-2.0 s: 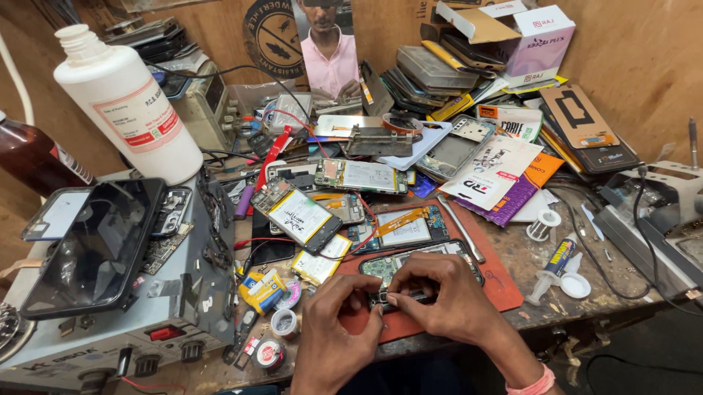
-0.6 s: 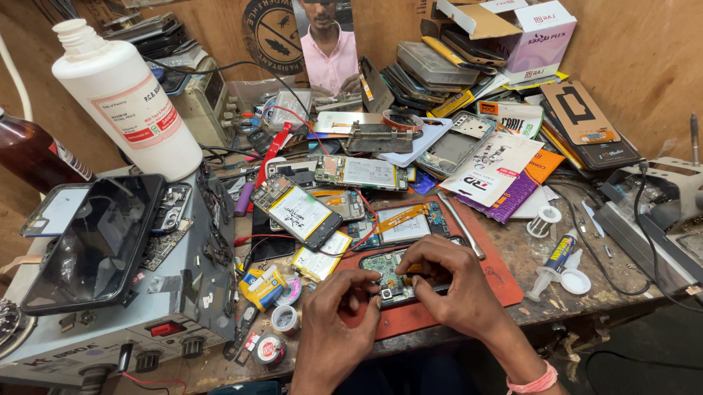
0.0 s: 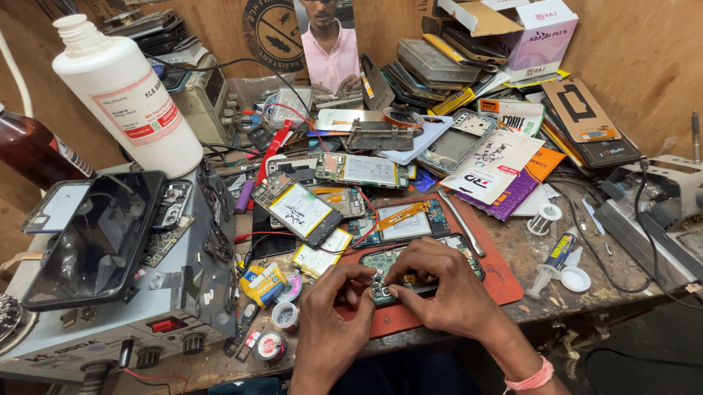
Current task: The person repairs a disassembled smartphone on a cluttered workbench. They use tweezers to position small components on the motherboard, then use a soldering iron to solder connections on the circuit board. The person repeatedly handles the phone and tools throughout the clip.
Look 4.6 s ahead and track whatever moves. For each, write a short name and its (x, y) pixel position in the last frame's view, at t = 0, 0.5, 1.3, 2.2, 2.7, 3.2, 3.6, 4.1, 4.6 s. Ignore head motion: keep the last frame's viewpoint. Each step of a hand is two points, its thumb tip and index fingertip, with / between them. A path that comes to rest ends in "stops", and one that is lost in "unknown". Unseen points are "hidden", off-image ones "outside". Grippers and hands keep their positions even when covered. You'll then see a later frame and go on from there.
left hand: (368, 292)/(369, 272) (368, 288)/(367, 275) (379, 284)/(375, 276) (382, 294)/(375, 289) (372, 295)/(373, 287) (377, 298)/(372, 294) (379, 297)/(372, 294) (370, 287)/(366, 282) (368, 290)/(363, 287)
right hand: (393, 290)/(393, 280) (396, 288)/(395, 277) (400, 281)/(398, 271) (404, 280)/(402, 271) (406, 279)/(402, 271) (403, 283)/(401, 272) (404, 283)/(400, 272) (394, 293)/(391, 277) (401, 299)/(400, 286)

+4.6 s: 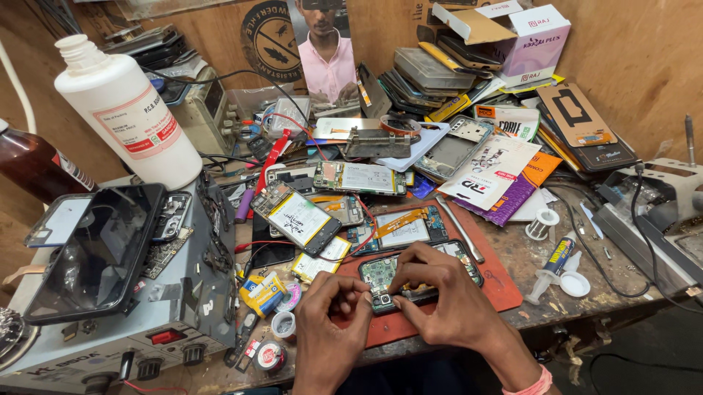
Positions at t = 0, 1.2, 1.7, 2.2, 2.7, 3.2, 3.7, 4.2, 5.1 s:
small square phone camera module: (384, 298) (387, 282) (389, 275) (386, 284) (386, 294) stops
right hand: (399, 303)/(398, 291) (400, 285)/(404, 273) (402, 279)/(405, 270) (400, 287)/(401, 275) (400, 297)/(402, 287) (396, 297)/(400, 287) (396, 301)/(400, 292) (392, 300)/(395, 290) (401, 287)/(398, 280)

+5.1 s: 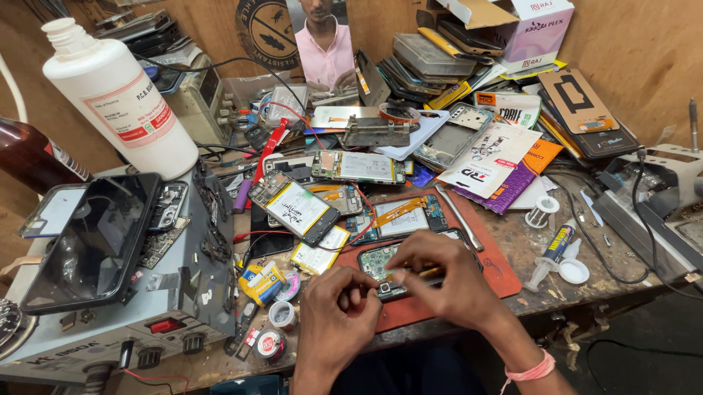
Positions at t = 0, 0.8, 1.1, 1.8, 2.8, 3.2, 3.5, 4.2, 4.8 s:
left hand: (373, 293)/(369, 289) (384, 299)/(379, 294) (381, 299)/(379, 293) (378, 296)/(380, 287) (378, 298)/(378, 281) (362, 292)/(364, 288) (365, 295)/(368, 285) (371, 296)/(375, 282) (360, 288)/(364, 273)
right hand: (398, 277)/(396, 270) (402, 285)/(395, 275) (407, 284)/(395, 277) (405, 290)/(394, 276) (404, 291)/(392, 276) (407, 290)/(392, 263) stops

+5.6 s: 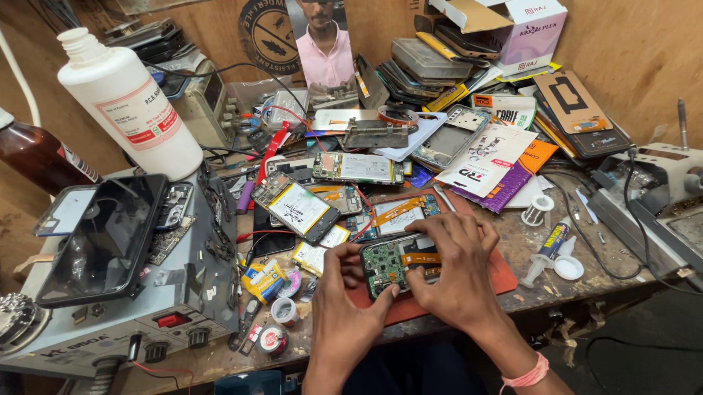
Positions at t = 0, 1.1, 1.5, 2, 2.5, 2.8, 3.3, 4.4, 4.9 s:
opened smartphone with green motherboard and orange flex cables: (418, 262) (421, 261) (415, 245) (408, 245) stops
left hand: (393, 291)/(356, 251) (392, 270)/(382, 242) (383, 265)/(370, 235) (378, 263)/(363, 227) (377, 265)/(362, 229) (378, 264)/(364, 229) (378, 265)/(362, 228) (375, 264)/(356, 227) (397, 262)/(357, 228)
right hand: (415, 269)/(413, 228) (423, 266)/(416, 226) (441, 246)/(448, 199) (446, 246)/(441, 203) (463, 231)/(443, 203) (461, 232)/(444, 200) (457, 235)/(445, 200) (443, 249)/(435, 206) (429, 261)/(436, 208)

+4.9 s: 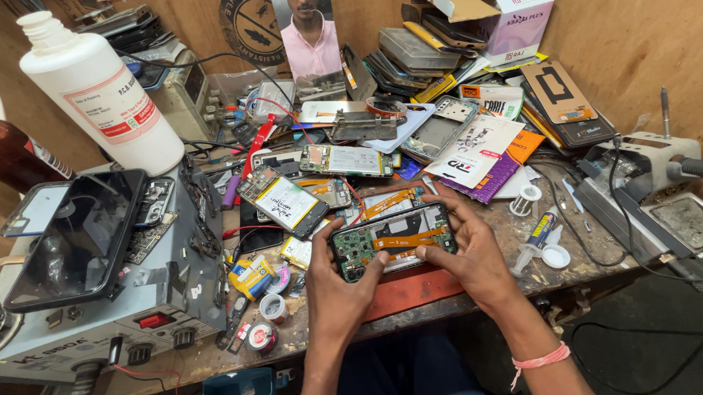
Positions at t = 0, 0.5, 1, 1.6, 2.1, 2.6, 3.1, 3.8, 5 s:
opened smartphone with green motherboard and orange flex cables: (393, 241) (393, 242) (391, 243) (391, 242) (391, 243) (391, 242) (392, 242) (393, 242) (384, 226)
left hand: (384, 255)/(343, 221) (391, 255)/(340, 219) (397, 258)/(337, 220) (381, 248)/(345, 229) (377, 249)/(348, 232) (354, 248)/(349, 224) (353, 245)/(343, 222) (362, 259)/(337, 217) (372, 236)/(374, 233)
right hand: (416, 253)/(423, 199) (424, 253)/(423, 201) (415, 250)/(419, 205) (418, 241)/(421, 205) (420, 239)/(422, 206) (426, 235)/(424, 203) (429, 232)/(423, 203) (431, 228)/(424, 201) (436, 219)/(423, 209)

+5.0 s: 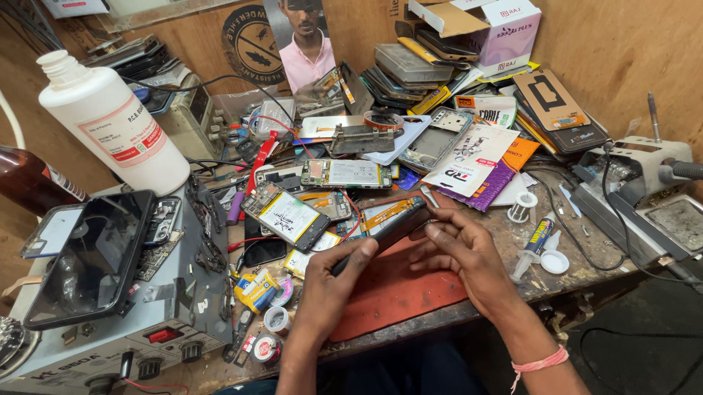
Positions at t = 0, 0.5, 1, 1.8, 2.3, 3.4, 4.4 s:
opened smartphone with green motherboard and orange flex cables: (382, 237) (384, 231) (402, 269) (397, 271) (399, 268) (393, 268) (395, 261)
left hand: (371, 248)/(374, 244) (360, 231)/(369, 256) (404, 302)/(383, 248) (396, 305)/(366, 237) (352, 252)/(340, 228) (393, 298)/(384, 276) (409, 290)/(395, 263)
right hand: (432, 229)/(421, 219) (433, 233)/(422, 219) (445, 230)/(426, 215) (449, 234)/(433, 230) (528, 230)/(535, 206) (673, 218)/(638, 189) (471, 225)/(467, 220)

